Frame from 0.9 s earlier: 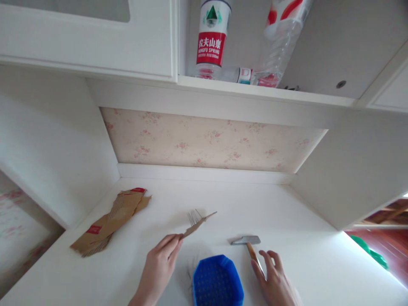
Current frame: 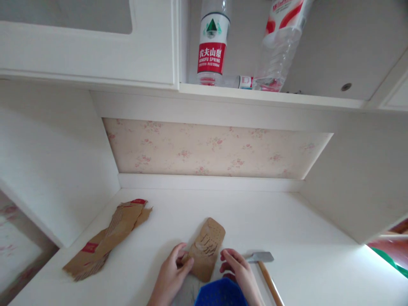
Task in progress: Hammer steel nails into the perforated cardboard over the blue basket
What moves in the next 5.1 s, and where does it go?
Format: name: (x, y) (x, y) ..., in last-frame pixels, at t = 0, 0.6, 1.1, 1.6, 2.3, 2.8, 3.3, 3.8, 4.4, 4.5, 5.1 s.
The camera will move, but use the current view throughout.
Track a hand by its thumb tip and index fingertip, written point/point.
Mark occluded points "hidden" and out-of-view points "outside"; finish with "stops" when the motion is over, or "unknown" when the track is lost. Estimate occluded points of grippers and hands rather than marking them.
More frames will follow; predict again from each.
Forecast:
perforated cardboard piece: (206, 249) (204, 250) (203, 251) (203, 248) (201, 246) (193, 239) (200, 248) (203, 254) (201, 247) (202, 246) (206, 250)
bunch of steel nails: hidden hidden hidden hidden hidden (212, 245) (220, 247) (221, 257) (218, 248) (218, 250) (215, 247)
left hand: (192, 259)/(188, 245) (198, 248)/(198, 244) (198, 251)/(196, 244) (196, 248)/(195, 243) (194, 246)/(193, 242) (185, 243)/(182, 237) (195, 250)/(192, 240) (200, 255)/(199, 246) (197, 251)/(196, 242) (197, 251)/(198, 242) (199, 254)/(200, 244)
right hand: (223, 250)/(222, 258) (215, 246)/(210, 250) (214, 248)/(209, 257) (217, 245)/(214, 230) (217, 246)/(213, 237) (218, 249)/(211, 246) (217, 246)/(215, 241) (211, 248)/(206, 251) (219, 242)/(213, 239) (220, 241)/(213, 236) (213, 249)/(208, 253)

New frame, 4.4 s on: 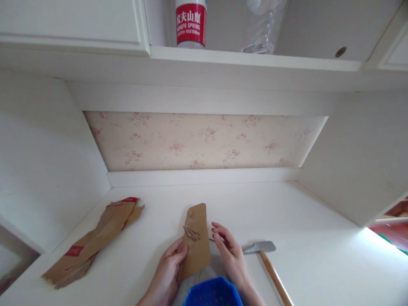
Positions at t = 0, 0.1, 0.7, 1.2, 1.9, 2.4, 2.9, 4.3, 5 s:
perforated cardboard piece: (196, 241) (197, 240) (200, 244) (187, 231) (198, 243) (200, 248) (199, 249) (200, 242) (183, 227)
bunch of steel nails: (214, 241) (213, 243) (211, 240) (209, 238) (219, 250) (219, 253) hidden hidden (207, 238)
left hand: (191, 245)/(191, 236) (191, 245)/(193, 236) (194, 248)/(195, 238) (182, 240)/(180, 231) (193, 245)/(192, 236) (196, 248)/(197, 240) (196, 249)/(199, 239) (195, 246)/(197, 236) (181, 239)/(181, 229)
right hand: (214, 234)/(209, 231) (215, 232)/(209, 229) (208, 241)/(203, 247) (215, 240)/(207, 236) (209, 245)/(206, 242) (204, 246)/(199, 246) (203, 245)/(198, 248) (200, 251)/(195, 248) (213, 245)/(204, 248)

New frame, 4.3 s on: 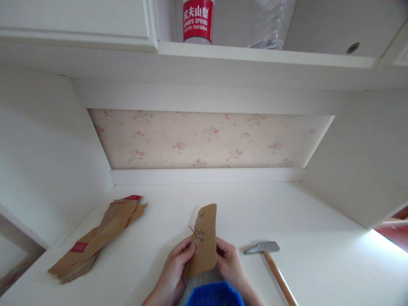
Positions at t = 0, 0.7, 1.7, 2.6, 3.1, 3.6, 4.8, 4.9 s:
perforated cardboard piece: (204, 241) (186, 226) (197, 236) (202, 241) (205, 245) (193, 232) (206, 244) (206, 245)
bunch of steel nails: hidden (211, 238) (215, 239) (220, 246) (223, 251) (213, 238) (224, 254) (224, 255)
left hand: (199, 245)/(200, 235) (185, 238)/(184, 228) (190, 239)/(189, 230) (196, 245)/(199, 233) (197, 247)/(199, 237) (188, 238)/(188, 230) (200, 246)/(201, 234) (201, 248)/(202, 236)
right hand: (204, 250)/(199, 247) (217, 244)/(207, 247) (218, 239)/(212, 240) (215, 237)/(211, 224) (213, 242)/(205, 250) (222, 238)/(213, 236) (208, 242)/(203, 240) (208, 241)/(203, 243)

